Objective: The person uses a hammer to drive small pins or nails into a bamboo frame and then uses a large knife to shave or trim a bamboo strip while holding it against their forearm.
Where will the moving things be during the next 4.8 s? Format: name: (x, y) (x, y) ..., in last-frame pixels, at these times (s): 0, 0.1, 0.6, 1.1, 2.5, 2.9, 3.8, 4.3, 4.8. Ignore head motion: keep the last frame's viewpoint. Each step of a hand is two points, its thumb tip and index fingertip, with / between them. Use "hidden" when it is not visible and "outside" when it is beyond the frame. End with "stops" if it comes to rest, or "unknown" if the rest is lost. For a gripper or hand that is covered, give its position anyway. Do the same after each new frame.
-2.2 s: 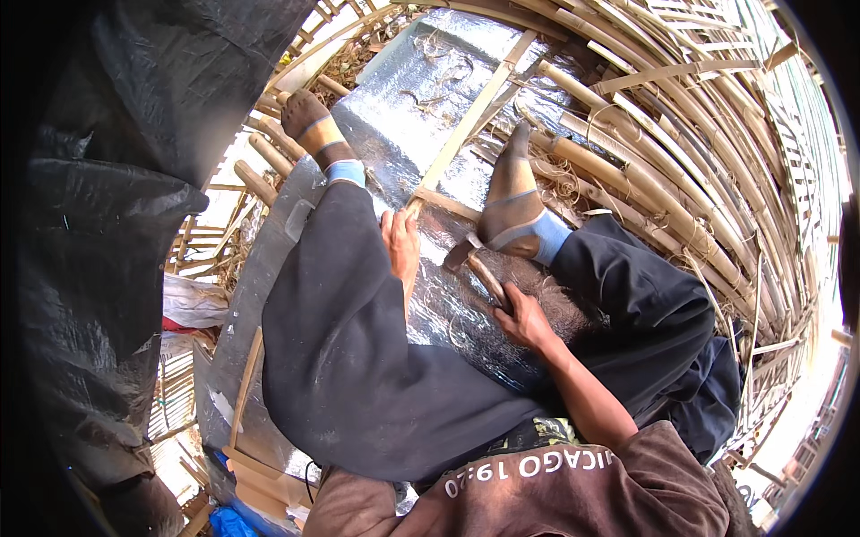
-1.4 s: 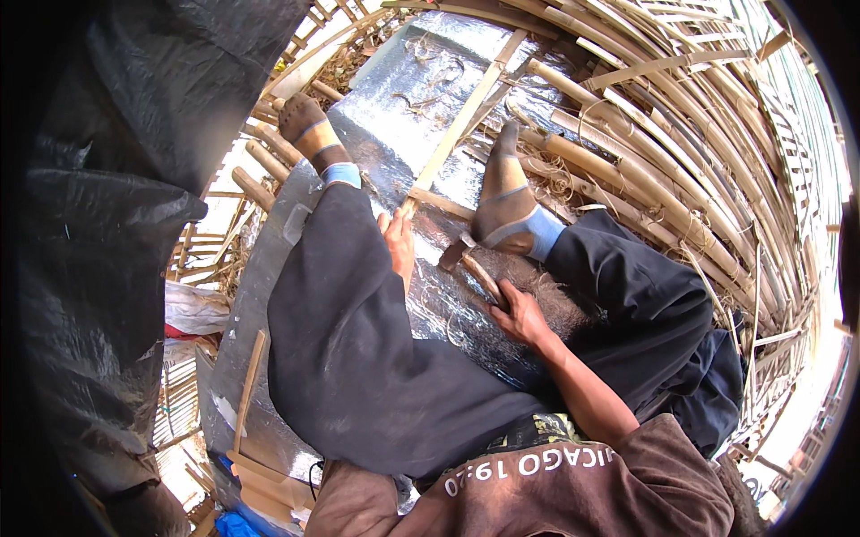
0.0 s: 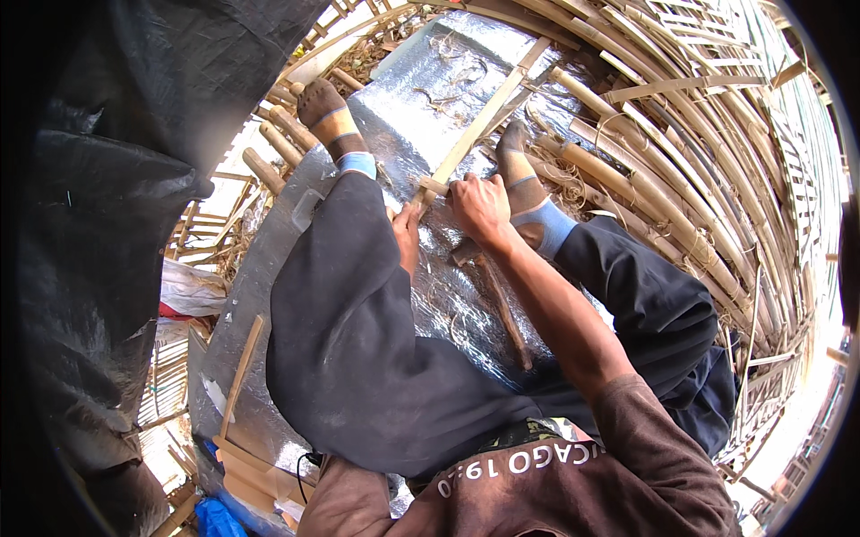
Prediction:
left hand: (417, 213)/(410, 205) (419, 212)/(411, 204) (419, 212)/(411, 204) (420, 210)/(412, 203) (358, 308)/(347, 299) (352, 306)/(344, 297) (288, 277)/(290, 252) (444, 165)/(454, 140) (464, 197)/(464, 185)
right hand: (455, 197)/(462, 198) (456, 196)/(464, 198) (455, 199)/(460, 198) (454, 201)/(459, 198) (481, 231)/(477, 217) (482, 228)/(478, 214) (458, 176)/(465, 175) (473, 180)/(463, 184) (470, 191)/(463, 189)

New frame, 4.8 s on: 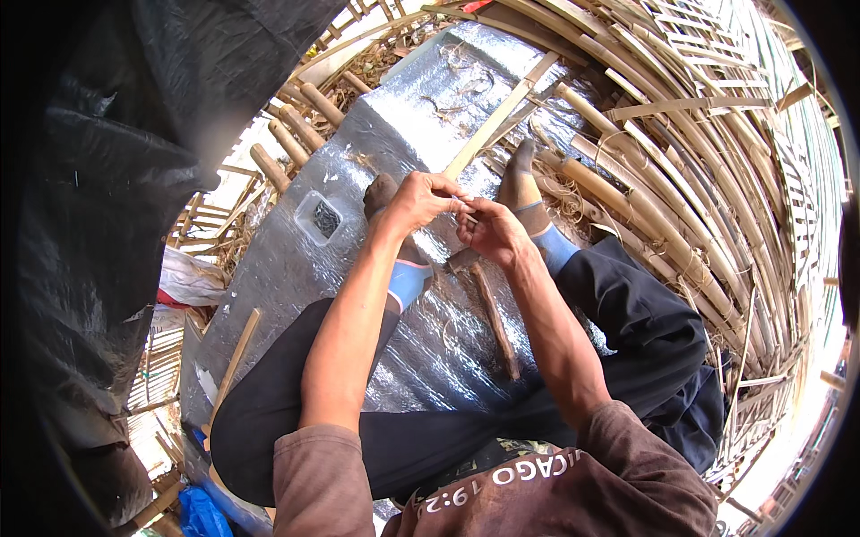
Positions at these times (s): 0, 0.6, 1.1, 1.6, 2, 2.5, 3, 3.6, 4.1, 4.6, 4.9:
left hand: (464, 205)/(464, 194) (452, 204)/(455, 201) (423, 181)/(422, 169) (419, 179)/(416, 167) (460, 177)/(457, 171) (433, 178)/(428, 175) (433, 180)/(429, 182) (431, 181)/(427, 183) (432, 185)/(428, 186) (427, 185)/(423, 167) (430, 189)/(417, 176)
right hand: (470, 199)/(464, 198) (473, 203)/(458, 203) (501, 176)/(502, 177) (480, 181)/(487, 187) (457, 181)/(462, 175) (484, 312)/(491, 292) (487, 322)/(498, 298) (484, 320)/(497, 297) (486, 324)/(498, 302) (485, 315)/(499, 300) (488, 315)/(500, 289)

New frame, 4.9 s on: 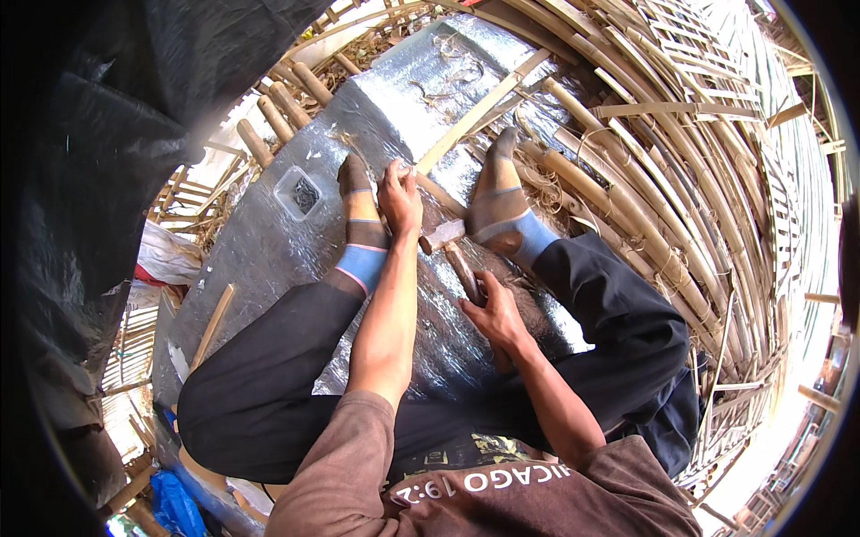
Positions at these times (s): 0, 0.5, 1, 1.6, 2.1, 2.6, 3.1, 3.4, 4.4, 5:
hammer with wooden handle: (464, 271) (473, 221) (454, 198) (446, 197) (445, 181) (443, 184) (446, 174) (445, 179) (465, 190) (445, 196)
left hand: (411, 173)/(399, 159) (416, 176)/(412, 171) stops
right hand: (461, 301)/(474, 276) (462, 242)/(463, 221) (444, 223)/(456, 218) (437, 209)/(451, 216) (436, 197)/(454, 206) (435, 203)/(450, 211) (434, 194)/(448, 207) (437, 196)/(452, 210) (450, 206)/(460, 215) (439, 212)/(452, 208)

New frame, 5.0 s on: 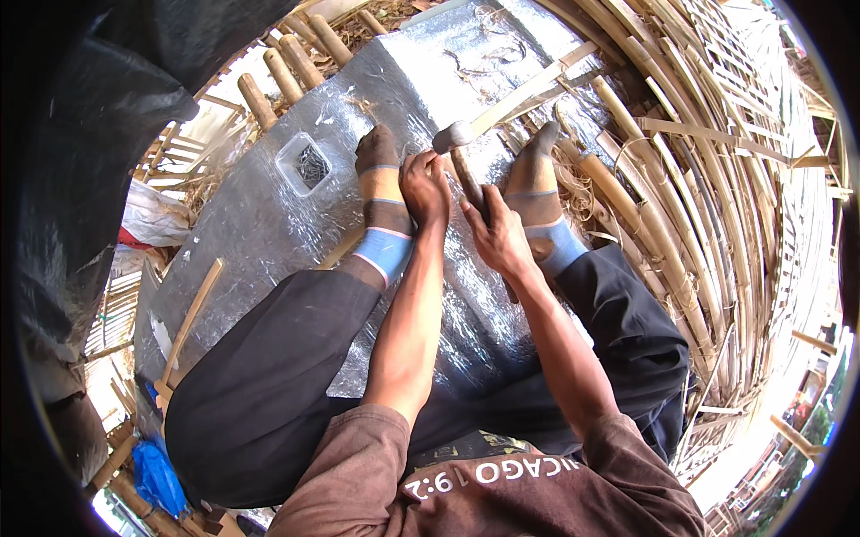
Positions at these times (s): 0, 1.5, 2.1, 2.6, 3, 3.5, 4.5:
hammer with wooden handle: (470, 184) (470, 169) (477, 161) (471, 167) (474, 175) (484, 164) (461, 177)
left hand: (435, 158)/(434, 152) (442, 156)/(411, 141) (443, 153)/(410, 140) (441, 155)/(410, 141) (437, 184)/(409, 153) (291, 175)/(276, 176) (344, 166)/(335, 160)

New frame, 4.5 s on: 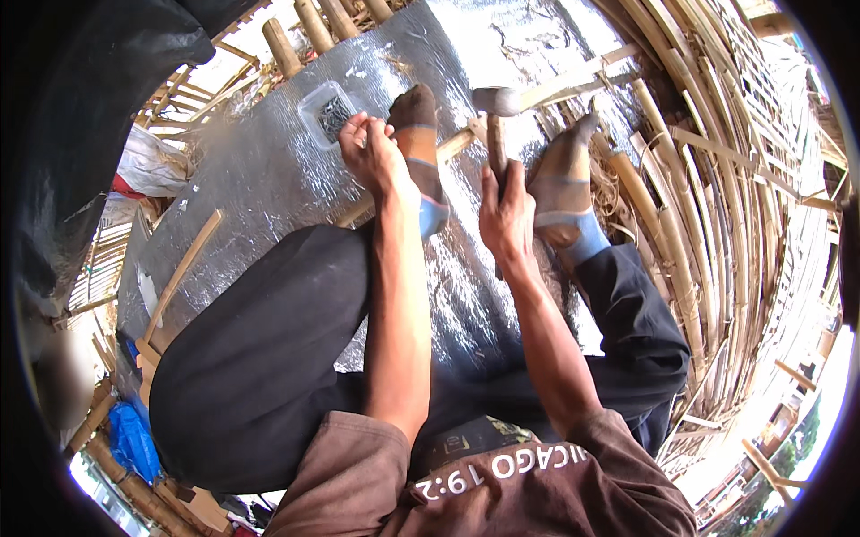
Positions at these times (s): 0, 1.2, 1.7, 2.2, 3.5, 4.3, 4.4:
hammer with wooden handle: (497, 150) (528, 143) (550, 153) (473, 159) (577, 315) (512, 138) (527, 134)
long bamboo strip: (357, 212) (357, 212) (357, 212) (357, 212) (338, 190) (339, 202) (338, 203)
flat bamboo crosspiece strip: (481, 134) (481, 134) (481, 134) (481, 134) (522, 186) (499, 154) (510, 167)
left hand: (376, 120)/(366, 114) (388, 115)/(378, 109) (389, 109)/(378, 103) (393, 109)/(382, 104) (419, 144)/(394, 137) (424, 142)/(400, 155) (425, 143)/(400, 154)
right hand: (488, 172)/(499, 175) (512, 166)/(523, 170) (522, 175)/(535, 170) (477, 187)/(494, 185) (556, 323)/(560, 328) (512, 153)/(521, 156) (524, 151)/(527, 162)

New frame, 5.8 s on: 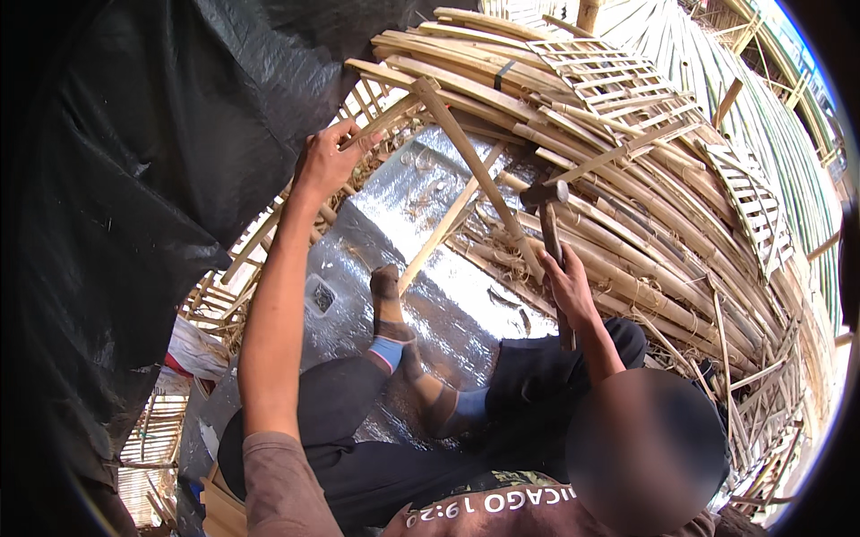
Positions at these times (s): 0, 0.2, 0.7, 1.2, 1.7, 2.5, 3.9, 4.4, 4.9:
hammer with wooden handle: (551, 239) (574, 254) (544, 312) (475, 296) (478, 300) (482, 306) stops
long bamboo strip: (302, 177) (255, 113) (300, 270) (317, 257) (338, 266) (329, 250) (276, 239) (254, 295) (307, 323)
flat bamboo crosspiece strip: (486, 181) (465, 150) (428, 210) (444, 214) (472, 240) (458, 241) (439, 205) (394, 190) (386, 220)
left hand: (380, 136)/(355, 146) (353, 85)/(331, 82) (336, 265)/(340, 260) (352, 257)/(350, 247) (371, 270)/(360, 258) (354, 252)/(330, 240) (308, 224)/(286, 212) (259, 221)/(261, 235) (298, 270)/(304, 282)
right hand: (541, 252)/(545, 262) (559, 268)/(564, 276) (529, 327)/(538, 330) (493, 318)/(496, 302) (456, 268)/(471, 221) (433, 245)/(449, 216) (445, 228)/(476, 143) (499, 344)/(507, 318) (505, 339)/(510, 322)

